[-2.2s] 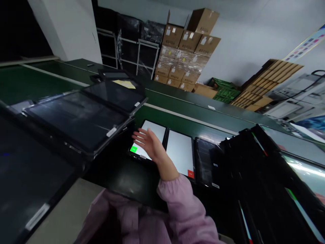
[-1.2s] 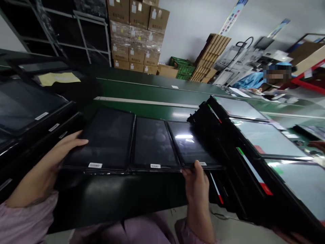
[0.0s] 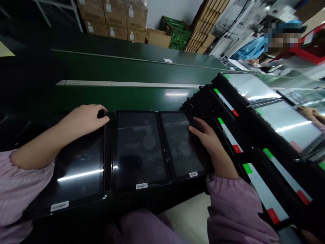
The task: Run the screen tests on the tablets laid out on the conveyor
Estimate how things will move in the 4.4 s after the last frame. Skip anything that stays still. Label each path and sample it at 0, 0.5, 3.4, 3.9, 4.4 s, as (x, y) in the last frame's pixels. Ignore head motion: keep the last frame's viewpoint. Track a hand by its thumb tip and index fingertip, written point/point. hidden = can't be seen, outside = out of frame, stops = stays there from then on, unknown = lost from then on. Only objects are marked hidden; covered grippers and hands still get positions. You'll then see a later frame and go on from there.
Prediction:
left hand: (108, 115)/(106, 112) (113, 108)/(113, 107) (46, 155)/(51, 138) unknown
right hand: (189, 126)/(191, 118) (183, 131)/(189, 115) (161, 169)/(152, 161) (197, 158)/(192, 150) (198, 162)/(192, 151)

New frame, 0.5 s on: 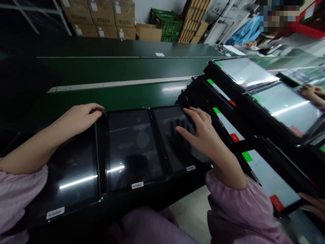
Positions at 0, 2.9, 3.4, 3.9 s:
left hand: (102, 110)/(104, 109) (38, 165)/(43, 147) unknown
right hand: (176, 127)/(181, 109) (154, 167)/(146, 160) (192, 153)/(186, 144) (192, 157)/(185, 146)

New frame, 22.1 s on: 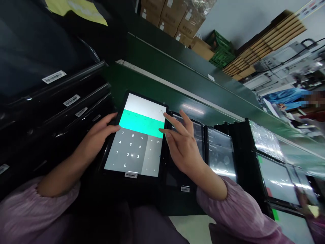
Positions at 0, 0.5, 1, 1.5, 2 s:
left hand: (121, 123)/(119, 113) (127, 130)/(124, 112) (119, 122)/(121, 111) (121, 108)/(120, 96) (132, 103)/(130, 92)
right hand: (168, 134)/(158, 133) (161, 139)/(149, 134) (163, 134)/(154, 131) (181, 132)/(169, 129) (214, 145)/(202, 136)

